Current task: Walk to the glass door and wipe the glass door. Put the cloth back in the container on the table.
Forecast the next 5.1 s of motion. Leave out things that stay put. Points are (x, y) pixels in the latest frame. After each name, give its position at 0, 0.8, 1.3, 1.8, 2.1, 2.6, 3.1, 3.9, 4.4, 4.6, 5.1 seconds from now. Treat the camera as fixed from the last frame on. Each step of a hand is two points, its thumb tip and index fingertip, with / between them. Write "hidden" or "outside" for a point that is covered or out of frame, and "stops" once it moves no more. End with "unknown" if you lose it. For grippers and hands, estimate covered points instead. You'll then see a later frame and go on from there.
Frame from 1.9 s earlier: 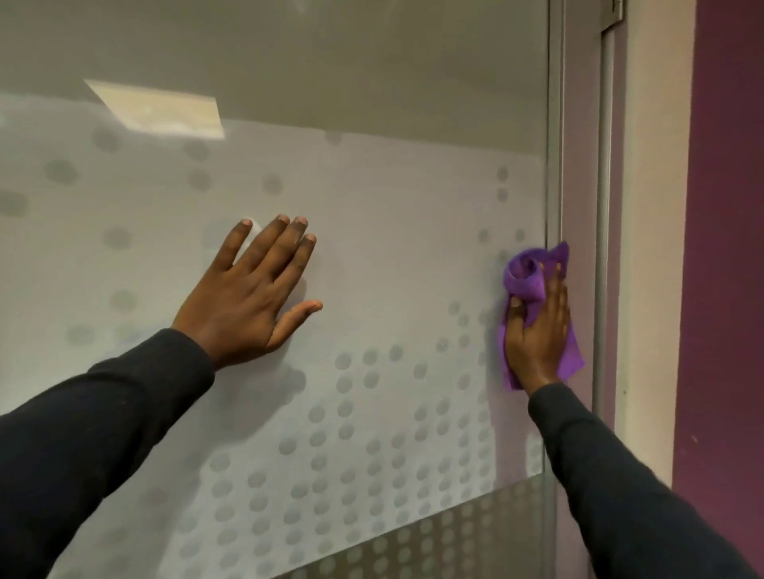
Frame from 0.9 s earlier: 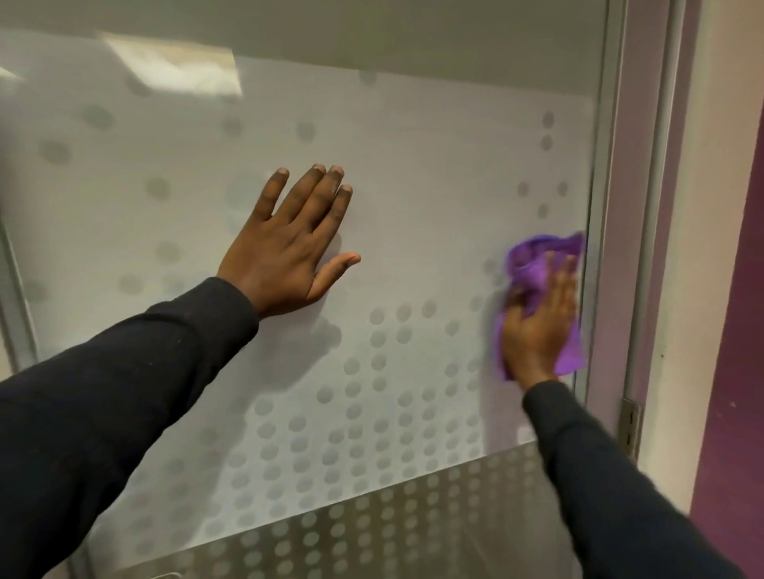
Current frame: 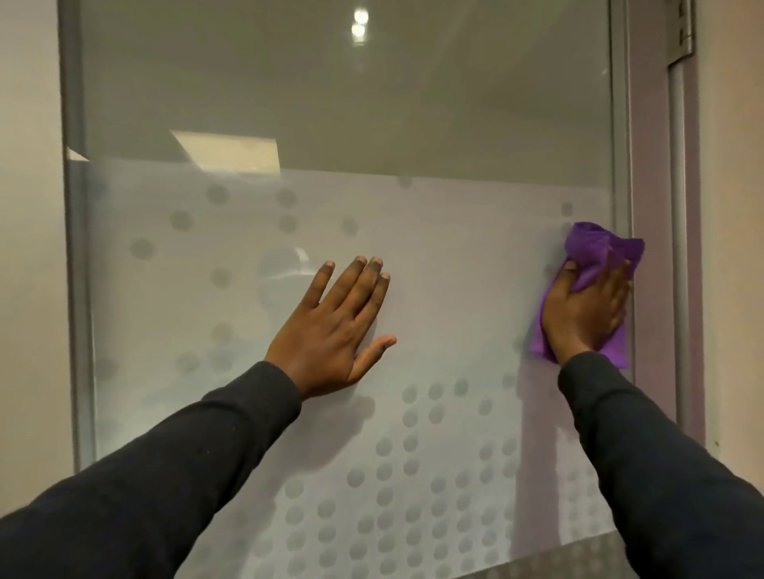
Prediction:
purple cloth: (590, 286) (315, 277) (168, 391) outside outside outside outside outside hidden hidden hidden
left hand: (385, 331)/(376, 270) (75, 287)/(30, 210) (75, 292)/(37, 219) (78, 309)/(38, 237) (107, 497)/(93, 407) outside outside outside outside unknown
right hand: (573, 264)/(616, 257) (268, 281)/(304, 226) (131, 426)/(121, 363) outside outside outside outside outside outside unknown

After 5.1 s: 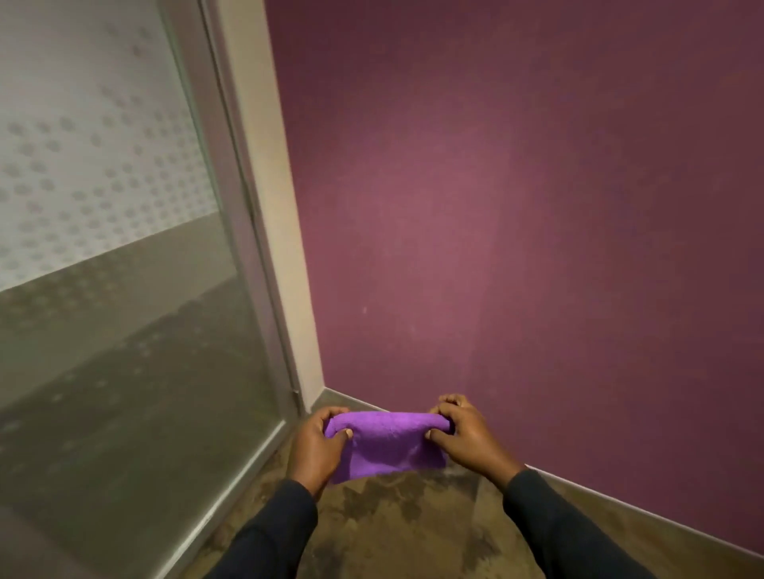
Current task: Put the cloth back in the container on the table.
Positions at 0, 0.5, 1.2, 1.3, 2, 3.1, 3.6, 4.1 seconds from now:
purple cloth: (388, 443) (516, 539) outside outside hidden hidden hidden hidden
left hand: (347, 436)/(352, 420) (470, 502)/(464, 511) outside outside unknown
right hand: (431, 436)/(430, 429) (583, 522)/(572, 516) outside outside unknown

